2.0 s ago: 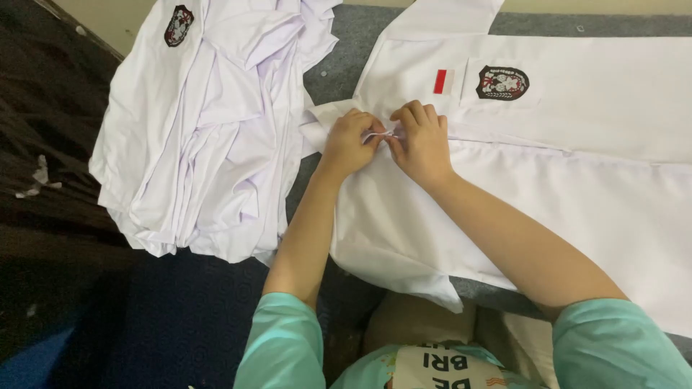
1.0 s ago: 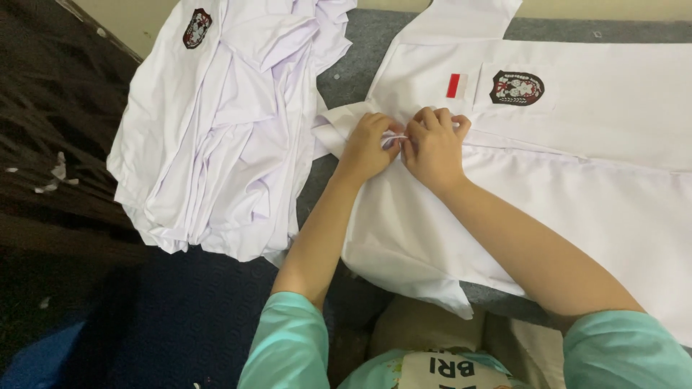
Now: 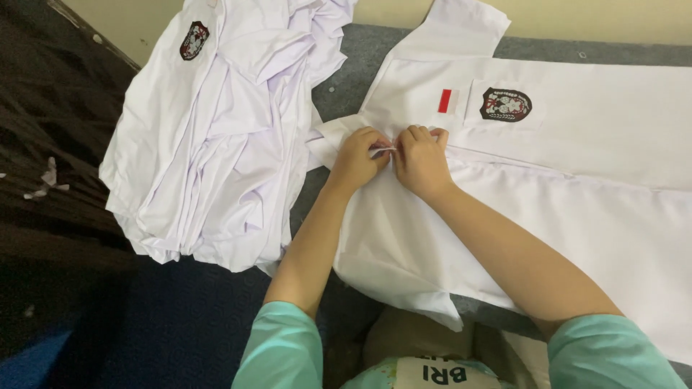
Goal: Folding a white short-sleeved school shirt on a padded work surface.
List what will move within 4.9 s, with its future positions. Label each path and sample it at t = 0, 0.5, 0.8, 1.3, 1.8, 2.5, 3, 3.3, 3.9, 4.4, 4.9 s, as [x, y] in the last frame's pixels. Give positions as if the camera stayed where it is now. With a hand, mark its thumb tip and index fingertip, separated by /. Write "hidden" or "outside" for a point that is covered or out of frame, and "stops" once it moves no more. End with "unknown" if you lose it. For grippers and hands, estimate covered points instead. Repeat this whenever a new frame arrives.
right hand: [395, 152]/[401, 150] [397, 153]/[393, 148] [397, 152]/[391, 148] [396, 147]/[396, 146] [397, 143]/[390, 144] [397, 140]/[389, 143] [396, 140]/[390, 143] [394, 138]/[394, 141] [393, 148]/[395, 142] [387, 141]/[395, 142] [391, 142]/[396, 141]

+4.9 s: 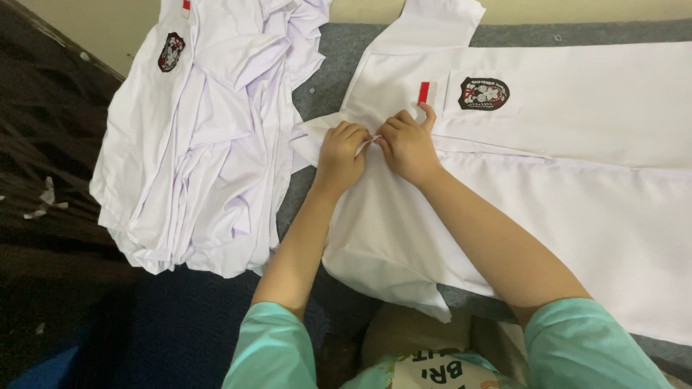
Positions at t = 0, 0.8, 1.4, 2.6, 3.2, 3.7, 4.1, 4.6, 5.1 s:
left hand: [368, 143]/[370, 141] [369, 145]/[349, 129] [325, 124]/[313, 124] [323, 125]/[293, 125] [316, 127]/[314, 129] [323, 129]/[317, 124] [319, 129]/[314, 124] [318, 130]/[313, 130] [333, 122]/[325, 111]
right hand: [376, 139]/[381, 138] [374, 143]/[383, 142] [378, 148]/[384, 146] [468, 90]/[483, 75] [472, 85]/[490, 65] [495, 166]/[498, 145] [633, 172]/[643, 162] unknown

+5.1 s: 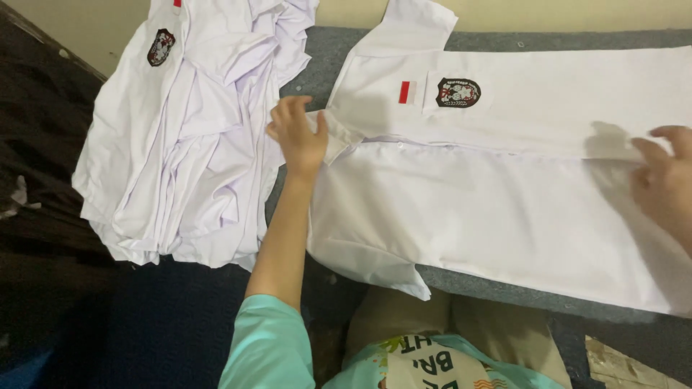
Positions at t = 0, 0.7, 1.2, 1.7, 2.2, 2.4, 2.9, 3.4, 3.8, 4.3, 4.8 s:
left hand: [317, 116]/[310, 104] [400, 151]/[400, 151] [397, 142]/[399, 139] [397, 143]/[398, 141] [397, 140]/[399, 136] [398, 142]/[400, 138] [398, 142]/[400, 138] [401, 146]/[401, 140] [397, 153]/[398, 143] [398, 148]/[397, 141] [396, 144]/[396, 140]
right hand: [644, 170]/[638, 146] [408, 157]/[409, 150] [402, 156]/[398, 151] [401, 156]/[401, 153] [400, 148]/[408, 151] [399, 148]/[406, 149] [401, 143]/[410, 147] [406, 144]/[413, 147] [406, 143]/[411, 146] stops

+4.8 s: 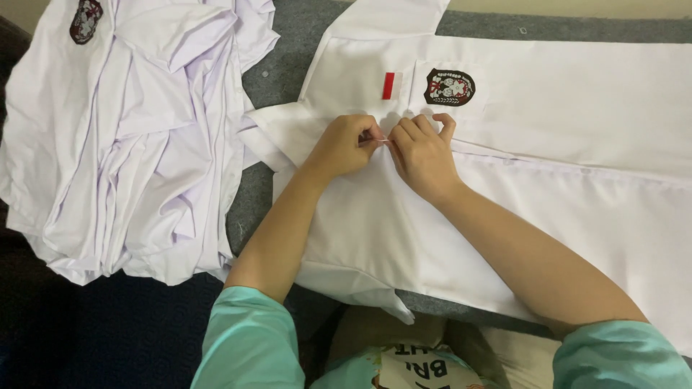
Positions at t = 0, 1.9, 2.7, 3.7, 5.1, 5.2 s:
left hand: [377, 145]/[377, 142] [308, 94]/[296, 115] [371, 146]/[345, 115] [328, 154]/[338, 134] [438, 154]/[434, 147] [439, 152]/[436, 148]
right hand: [391, 139]/[396, 143] [667, 98]/[690, 117] [538, 150]/[564, 111] [675, 193]/[671, 162] [439, 168]/[442, 162] [439, 167]/[441, 164]

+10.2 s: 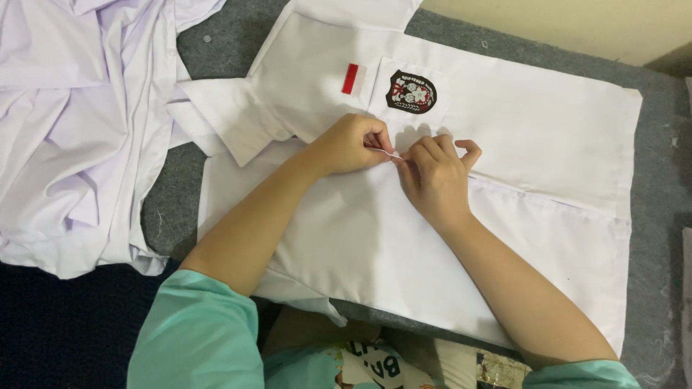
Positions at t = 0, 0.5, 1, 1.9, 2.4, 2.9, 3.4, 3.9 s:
left hand: [387, 161]/[388, 152] [387, 160]/[385, 159] [387, 157]/[387, 156] [320, 75]/[288, 50] [306, 67]/[270, 42] [278, 56]/[270, 57] [264, 53]/[270, 58] [262, 51]/[266, 48]
right hand: [400, 158]/[407, 163] [400, 154]/[407, 162] [404, 154]/[408, 161] [514, 118]/[542, 106] [512, 127]/[528, 110] [402, 161]/[398, 157] [393, 158]/[404, 157] [409, 167]/[418, 155]

